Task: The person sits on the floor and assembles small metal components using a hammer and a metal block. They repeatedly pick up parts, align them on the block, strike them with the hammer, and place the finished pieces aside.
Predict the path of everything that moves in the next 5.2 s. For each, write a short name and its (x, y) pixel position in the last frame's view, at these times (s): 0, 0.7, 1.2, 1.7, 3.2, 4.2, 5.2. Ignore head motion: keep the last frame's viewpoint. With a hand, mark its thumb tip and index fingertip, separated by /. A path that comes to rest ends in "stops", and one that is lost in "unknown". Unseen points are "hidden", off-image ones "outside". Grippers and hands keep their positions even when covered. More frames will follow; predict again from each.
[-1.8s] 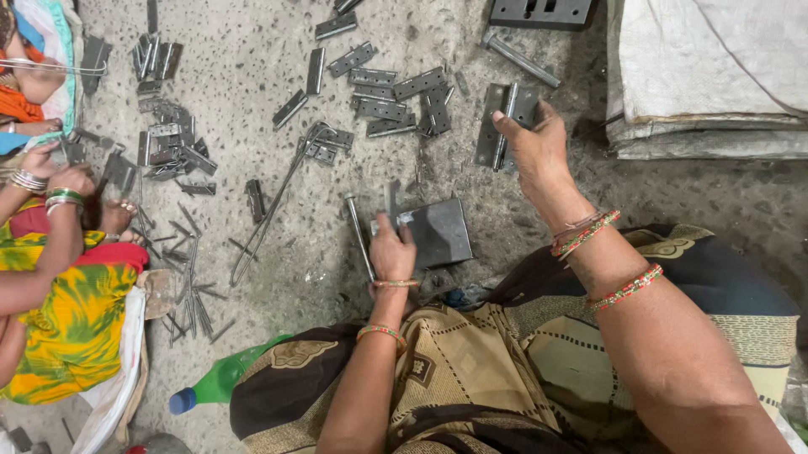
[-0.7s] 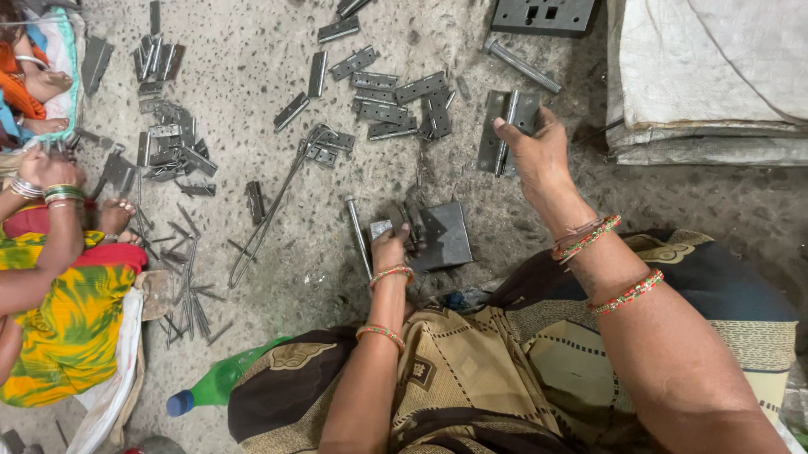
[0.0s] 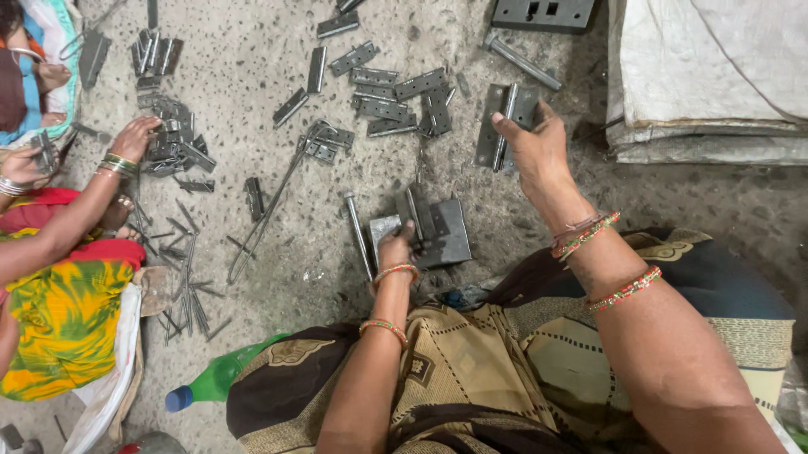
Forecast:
long steel bolt used as a hammer: (359, 237) (359, 237) (359, 237) (359, 237) (360, 206) (397, 178) (449, 201)
stack of steel hinges: (505, 126) (490, 139) (499, 145) (449, 187) (432, 196) (442, 189) (441, 180)
steel hinge: (415, 214) (418, 168) hidden hidden hidden hidden hidden
left hand: (411, 214)/(416, 221) (416, 182)/(420, 179) (457, 202)/(449, 187) (366, 239)/(357, 239) (361, 239)/(358, 220) (390, 219)/(382, 206) (430, 235)/(425, 221)
right hand: (495, 118)/(504, 102) (505, 102)/(500, 114) (493, 137)/(503, 128) (439, 190)/(441, 174) (431, 208)/(423, 189) (436, 195)/(438, 174) (439, 186)/(444, 181)

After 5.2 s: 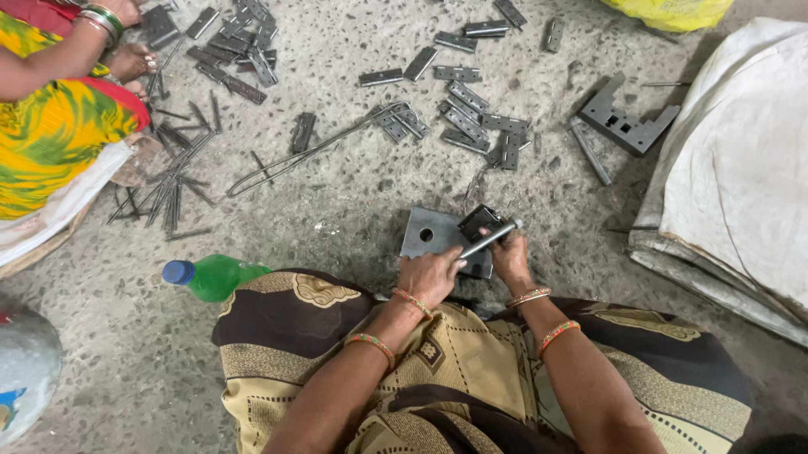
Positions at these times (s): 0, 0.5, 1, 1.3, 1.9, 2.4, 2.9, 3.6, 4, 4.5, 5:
long steel bolt used as a hammer: (484, 243) (470, 229) (460, 224) (451, 194) (468, 205) (451, 197) (455, 215) (470, 200) (452, 210) (471, 218) (480, 218)
left hand: (460, 262)/(459, 249) (450, 250)/(448, 240) (443, 247)/(442, 233) (432, 231)/(428, 216) (444, 240)/(441, 224) (431, 233)/(428, 219) (441, 238)/(437, 228) (445, 238)/(441, 222) (436, 235)/(432, 224) (453, 242)/(449, 236) (461, 239)/(455, 231)

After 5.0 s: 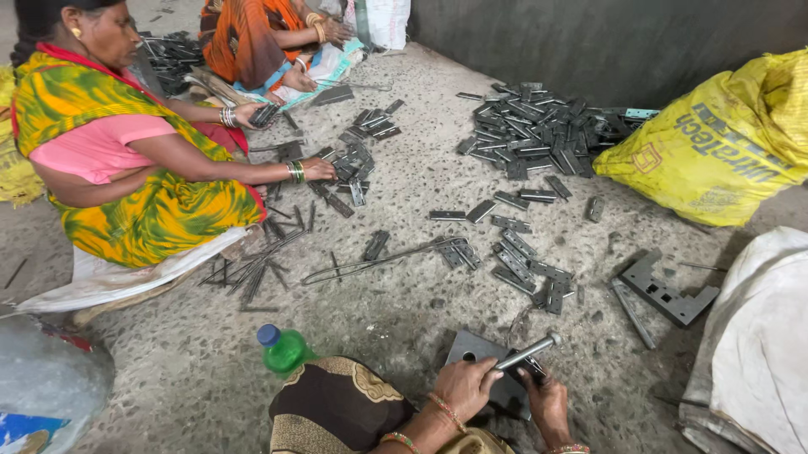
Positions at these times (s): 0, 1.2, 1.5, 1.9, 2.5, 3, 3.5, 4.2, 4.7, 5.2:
long steel bolt used as a hammer: (521, 357) (449, 329) (456, 326) (456, 325) (452, 328) (463, 334) (459, 330) (459, 339) stops
stack of steel hinges: (529, 370) (526, 367) (542, 373) (523, 372) (540, 376) (693, 417) outside hidden hidden hidden
left hand: (502, 372)/(496, 364) (428, 343)/(427, 345) (445, 337)/(439, 333) (451, 337)/(445, 330) (449, 344)/(451, 333) (441, 340)/(446, 337) (442, 332)/(446, 330) (458, 366)/(460, 361) (481, 368)/(478, 362) (553, 328)/(537, 287)
right hand: (520, 368)/(524, 358) (522, 358)/(520, 358) (547, 359)/(543, 365) (519, 371)/(528, 369) (542, 364)/(539, 381) (708, 418)/(688, 421) outside (693, 375)/(691, 363) (583, 352)/(580, 345) (595, 346)/(594, 338)

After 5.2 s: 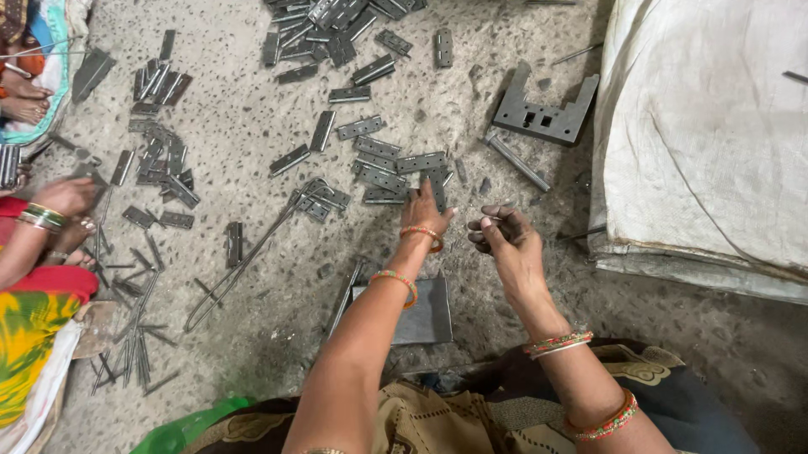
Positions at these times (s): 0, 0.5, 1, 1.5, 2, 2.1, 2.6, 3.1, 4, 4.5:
steel hinge: (436, 190) (433, 196) (376, 235) (341, 238) (392, 273) (378, 267) (400, 286) (440, 271) (503, 232) (490, 239)
steel hinge: (398, 246) (398, 246) (398, 246) (398, 246) (398, 246) (398, 246) (398, 246) (398, 246) (398, 246) (423, 232)
left hand: (456, 210)/(422, 176) (433, 222)/(423, 194) (379, 241)/(370, 239) (356, 256)/(343, 240) (394, 288)/(382, 277) (386, 282)/(373, 273) (403, 300)/(392, 292) (450, 284)/(429, 277) (393, 254)/(389, 260) (402, 241)/(398, 221)
right hand: (487, 222)/(484, 212) (484, 223)/(482, 213) (471, 228)/(469, 218) (463, 236)/(459, 228) (453, 248)/(453, 237) (450, 247)/(449, 239) (443, 252)/(444, 242) (436, 245)/(434, 259) (494, 209)/(492, 206) (478, 220)/(471, 213)

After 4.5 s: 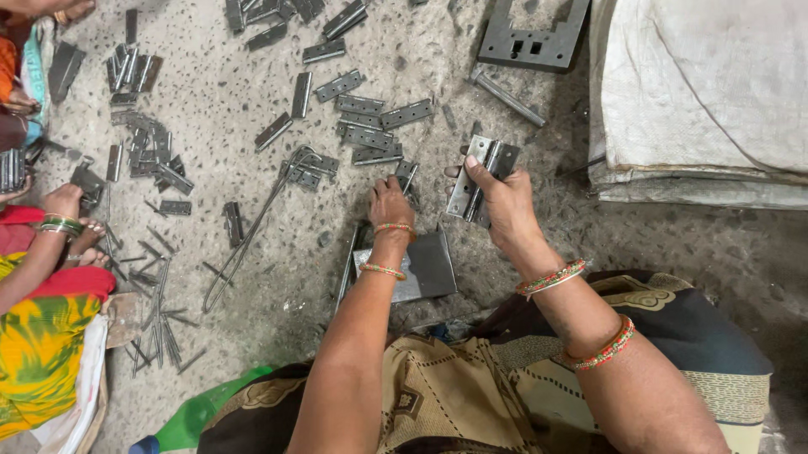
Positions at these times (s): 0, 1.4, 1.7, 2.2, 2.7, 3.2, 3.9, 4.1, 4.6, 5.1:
steel hinge: (482, 180) (506, 165) (520, 165) (531, 170) (530, 153) (517, 154) (514, 164) (498, 177) (466, 204) (480, 196)
steel hinge: (405, 180) (411, 251) (409, 248) (400, 244) (403, 233) (406, 230) (396, 244) (398, 224) (426, 213) (433, 194)
left hand: (400, 198)/(394, 178) (411, 262)/(409, 239) (413, 255)/(412, 232) (413, 254)/(399, 223) (407, 228)/(413, 210) (418, 244)/(412, 210) (407, 232)/(398, 230) (401, 211)/(399, 210) (432, 207)/(430, 200) (436, 192)/(434, 182)
right hand: (470, 163)/(462, 157) (487, 146)/(486, 145) (506, 146)/(507, 144) (515, 151)/(518, 146) (517, 135)/(519, 131) (504, 133)/(508, 127) (497, 150)/(499, 147) (484, 159)/(487, 166) (445, 206)/(447, 197) (482, 149)/(465, 173)

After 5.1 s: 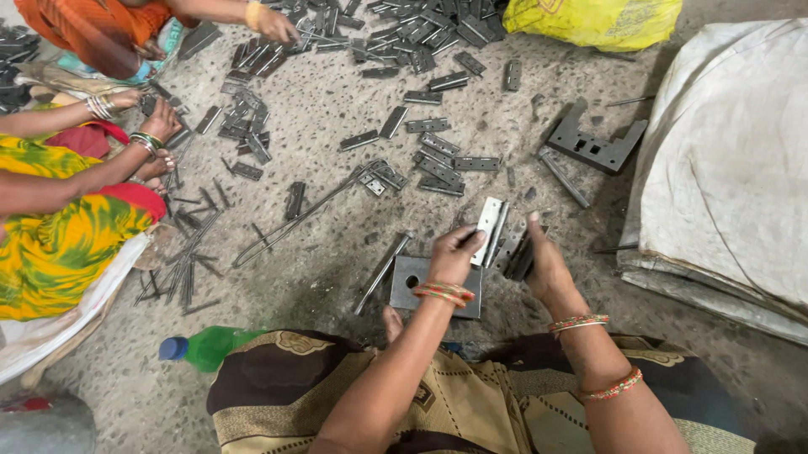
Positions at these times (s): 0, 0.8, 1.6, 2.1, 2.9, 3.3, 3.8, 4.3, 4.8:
steel hinge: (519, 252) (610, 223) (562, 226) (556, 225) (562, 221) (557, 222) (552, 225) (533, 258) (505, 286)
steel hinge: (441, 185) (441, 185) (444, 204) (432, 213) (427, 242) (437, 249) (437, 255) (453, 255) (473, 289)
left hand: (486, 235)/(485, 227) (437, 231)/(435, 221) (434, 203)/(439, 194) (420, 226)/(415, 217) (417, 252)/(411, 237) (425, 267)/(421, 252) (430, 275)/(421, 260) (459, 263)/(442, 250) (477, 297)/(464, 274)
right hand: (534, 214)/(511, 230) (630, 208)/(621, 202) (565, 210)/(557, 204) (560, 210)/(560, 208) (564, 208)/(566, 207) (559, 208)/(563, 206) (554, 209)/(556, 207) (527, 245)/(528, 243) (489, 267)/(492, 270)

